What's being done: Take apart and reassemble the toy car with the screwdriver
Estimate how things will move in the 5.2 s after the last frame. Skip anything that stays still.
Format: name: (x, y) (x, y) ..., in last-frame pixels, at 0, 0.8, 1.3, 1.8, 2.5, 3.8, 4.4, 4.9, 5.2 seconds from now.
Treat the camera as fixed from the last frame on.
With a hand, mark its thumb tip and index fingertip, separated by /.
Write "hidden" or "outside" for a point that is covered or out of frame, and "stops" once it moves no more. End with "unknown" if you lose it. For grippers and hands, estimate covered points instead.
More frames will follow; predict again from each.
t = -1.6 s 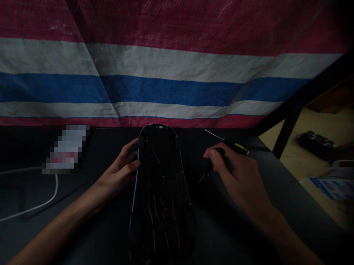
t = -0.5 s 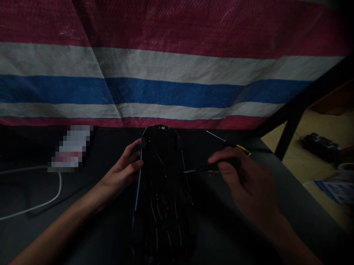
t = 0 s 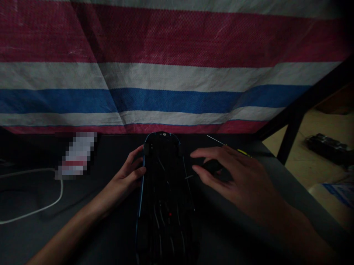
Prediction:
right hand: (195, 167)/(190, 160) (193, 168)/(181, 163) (195, 166)/(189, 164) (196, 163)/(185, 158) (199, 167)/(191, 163) (197, 165)/(184, 162) (200, 168)/(190, 164) (196, 169)/(190, 165) (195, 171)/(186, 166)

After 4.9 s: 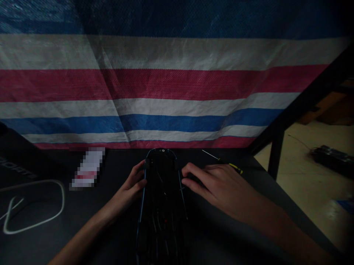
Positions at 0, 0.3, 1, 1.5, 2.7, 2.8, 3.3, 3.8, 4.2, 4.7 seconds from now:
black-handled screwdriver: (196, 180) (195, 182) (210, 176) (220, 190) (225, 196) (225, 195) (222, 196) (199, 188) (155, 188) (153, 185)
right hand: (187, 183)/(184, 179) (186, 184)/(180, 180) (201, 175)/(199, 177) (206, 194)/(207, 193) (211, 202)/(212, 201) (211, 201)/(211, 202) (210, 201)/(209, 200) (183, 193)/(184, 194) (144, 196)/(147, 196) (143, 197)/(146, 195)

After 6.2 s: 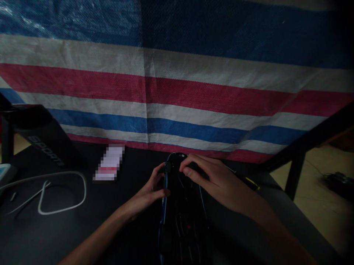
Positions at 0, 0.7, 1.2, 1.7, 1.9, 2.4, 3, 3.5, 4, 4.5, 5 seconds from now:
black-handled screwdriver: (197, 169) (185, 179) (179, 181) (187, 178) (188, 180) (188, 181) (187, 180) (187, 181) (189, 183) (187, 178) (188, 179)
left hand: (170, 193)/(167, 164) (169, 187)/(168, 164) (169, 186)/(167, 163) stops
right hand: (183, 171)/(180, 173) (173, 185)/(171, 187) (167, 182)/(167, 179) (175, 177)/(173, 176) (177, 182)/(170, 177) (177, 182)/(173, 179) (176, 179)/(171, 174) (177, 179)/(171, 176) (179, 182)/(171, 176) (177, 178)/(174, 175) (178, 178)/(175, 175)

